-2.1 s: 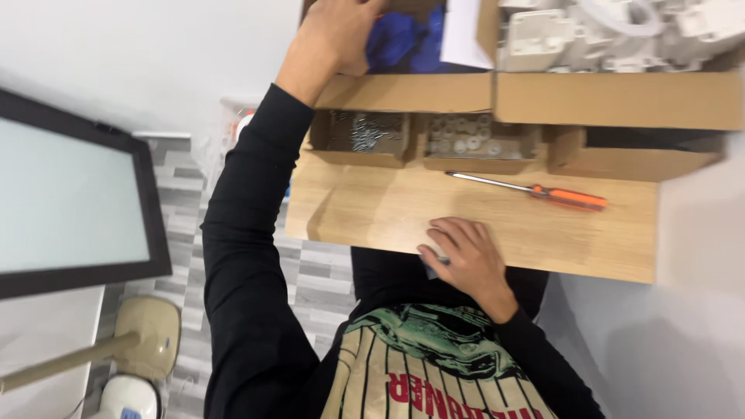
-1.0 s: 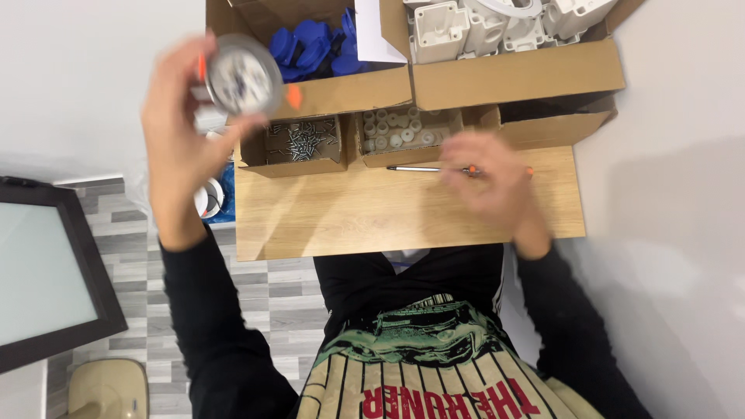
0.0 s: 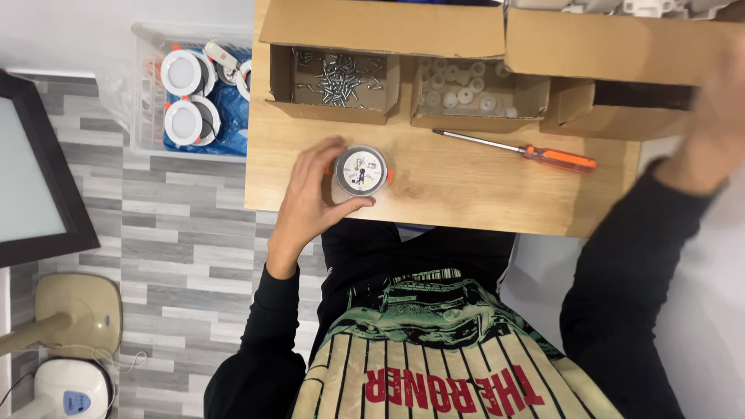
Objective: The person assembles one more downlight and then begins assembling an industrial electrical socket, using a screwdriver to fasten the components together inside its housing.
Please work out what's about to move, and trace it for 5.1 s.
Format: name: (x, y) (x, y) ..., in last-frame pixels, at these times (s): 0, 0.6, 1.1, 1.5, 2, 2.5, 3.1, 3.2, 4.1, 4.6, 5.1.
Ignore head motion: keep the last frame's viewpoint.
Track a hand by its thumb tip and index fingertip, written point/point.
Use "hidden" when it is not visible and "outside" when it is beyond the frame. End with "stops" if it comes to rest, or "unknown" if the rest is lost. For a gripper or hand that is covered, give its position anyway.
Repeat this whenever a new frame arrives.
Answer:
white diffuser disc: hidden hidden hidden hidden hidden (496, 106) (529, 156) (510, 171) (473, 195) stops
left hand: (376, 202)/(345, 149) (479, 250)/(483, 227) (469, 231)/(477, 223) (469, 233)/(475, 224) (469, 233)/(473, 225) (471, 233)/(473, 224) (468, 230)/(467, 197) (468, 223)/(460, 186) (469, 220)/(457, 176) stops
right hand: (688, 16)/outside (516, 163)/(517, 149) (494, 176)/(488, 162) (460, 138)/(456, 104) (433, 118)/(474, 135) (506, 92)/(489, 88) (547, 149)/(559, 145) (522, 165)/(535, 156) (481, 184)/(487, 171) (478, 188)/(482, 173) (463, 202)/(470, 183)

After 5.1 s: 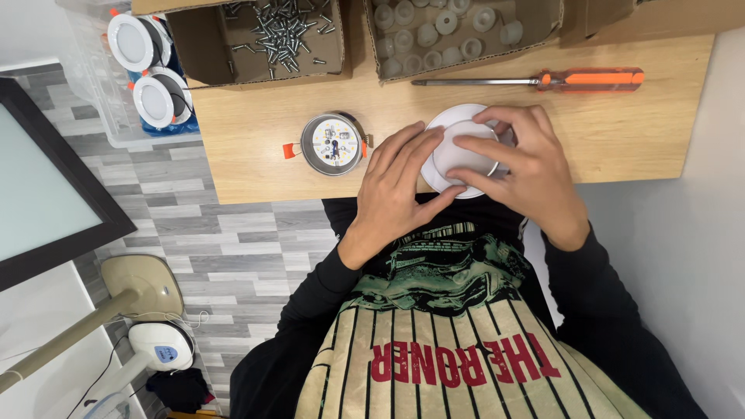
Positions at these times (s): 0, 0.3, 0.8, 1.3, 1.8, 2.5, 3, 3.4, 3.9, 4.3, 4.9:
grey downlight body with orange clips: (332, 143) (332, 143) (332, 143) (331, 141) (369, 162) (465, 195) (565, 140) (477, 155) (472, 149) (467, 151) (466, 152)
left hand: (462, 183)/(442, 133) (464, 183)/(444, 134) (462, 182)/(446, 136) (367, 178)/(304, 124) (393, 196)/(337, 140) (462, 231)/(438, 160) (469, 196)/(457, 132) (449, 189)/(439, 117) (461, 169)/(464, 117) (455, 170)/(458, 126) (450, 171)/(453, 127)
right hand: (452, 163)/(458, 139) (455, 165)/(457, 139) (447, 161)/(444, 147) (464, 145)/(468, 122) (428, 191)/(439, 152) (472, 220)/(499, 174) (594, 160)/(598, 123) (506, 140)/(489, 110) (479, 134)/(480, 107) (480, 140)/(476, 120) (477, 139)/(473, 121)

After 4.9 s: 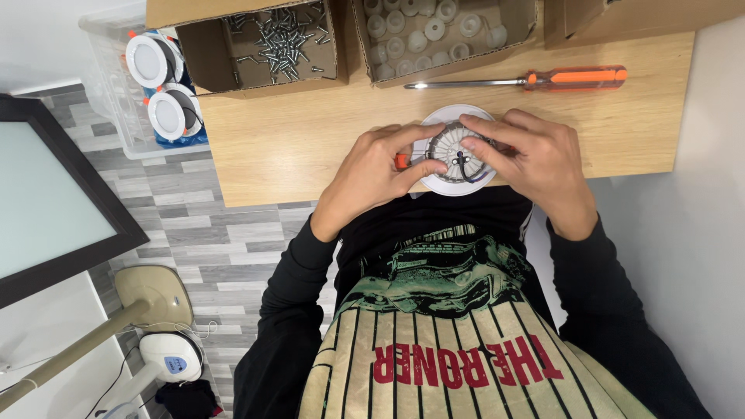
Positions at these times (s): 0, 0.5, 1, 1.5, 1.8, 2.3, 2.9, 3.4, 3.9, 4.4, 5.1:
grey downlight body with orange clips: (460, 152) (464, 159) (476, 162) (475, 156) (470, 155) (486, 203) (482, 200) (488, 193) (485, 176) (423, 164) hidden
white downlight trim ring: (458, 151) (460, 151) (464, 148) (464, 149) (460, 151) (500, 194) (496, 196) (501, 188) (500, 171) (439, 173) (179, 160)
left hand: (443, 170)/(445, 128) (454, 178)/(478, 124) (485, 176)/(489, 117) (488, 173)/(485, 136) (485, 176)/(485, 138) (507, 227)/(502, 161) (487, 230)/(506, 165) (495, 215)/(507, 154) (500, 193)/(503, 124) (435, 189)/(423, 136) (126, 171)/(139, 145)
right hand: (468, 138)/(463, 121) (469, 139)/(466, 126) (469, 147)/(494, 114) (512, 128)/(518, 107) (538, 121)/(537, 108) (480, 267)/(516, 122) (484, 255)/(485, 116) (507, 244)/(501, 112) (520, 204)/(484, 95) (468, 194)/(462, 117) (400, 191)/(404, 162)

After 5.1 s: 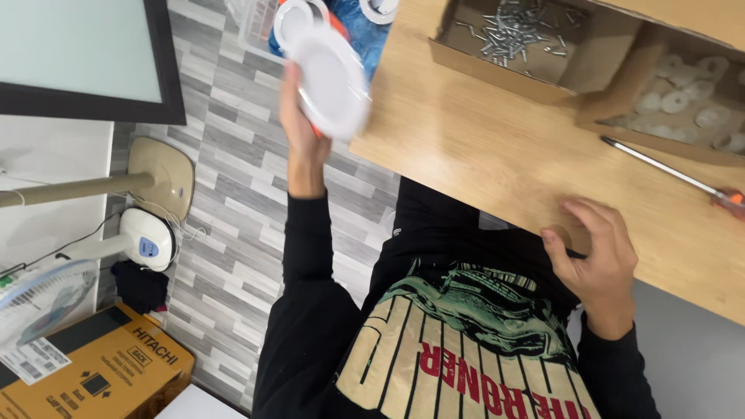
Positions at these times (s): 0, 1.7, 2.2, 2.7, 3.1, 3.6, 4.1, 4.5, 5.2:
white downlight trim ring: (327, 81) (295, 20) stops
white diffuser disc: (327, 81) (295, 20) stops
blue and black socket insert: hidden hidden hidden outside (593, 230) (603, 216) (607, 216) (607, 226) (617, 226)
black rubber gasket: hidden hidden hidden hidden hidden hidden outside outside (651, 236)
right hand: (545, 227)/(567, 204) (541, 224)/(555, 215) (570, 249)/(579, 234) outside outside outside outside outside (660, 234)/(689, 226)

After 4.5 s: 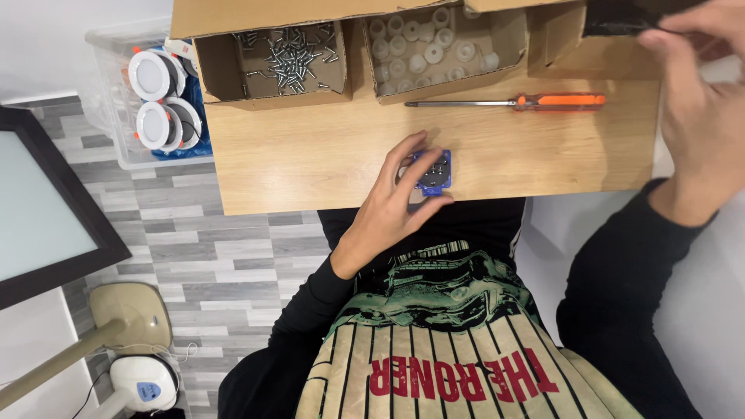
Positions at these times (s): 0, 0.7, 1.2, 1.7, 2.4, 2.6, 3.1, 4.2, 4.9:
black rubber gasket: (623, 23) (470, 162) (442, 174) (439, 167) (439, 165) (439, 164) (439, 164) (440, 166) (423, 172)
left hand: (453, 201)/(435, 146) (433, 187)/(426, 161) (430, 179)/(435, 183) (430, 171)/(436, 175) (428, 171)/(435, 173) (427, 173)/(434, 175) (427, 173)/(432, 174) (441, 195)/(430, 148) (436, 193)/(420, 145)
right hand: (656, 27)/(667, 32) (477, 157)/(490, 139) (461, 151)/(452, 146) (458, 167)/(454, 168) (455, 168)/(454, 169) (455, 168)/(454, 168) (453, 169)/(454, 171) (474, 156)/(469, 152) (533, 49)/(525, 55)

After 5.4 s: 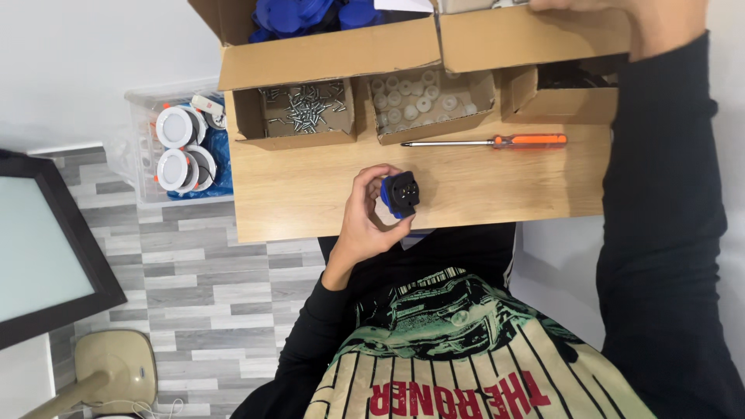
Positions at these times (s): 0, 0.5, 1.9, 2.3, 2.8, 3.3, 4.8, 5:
blue and black socket insert: (400, 193) (402, 193) (420, 205) stops
white socket housing: hidden (623, 31) (436, 207) stops
left hand: (413, 213)/(386, 168) (415, 220)/(389, 169) (430, 233)/(426, 185) (431, 231)/(428, 186) (431, 227)/(429, 186) (434, 230)/(430, 194) (428, 232)/(427, 194) (430, 235)/(425, 192)

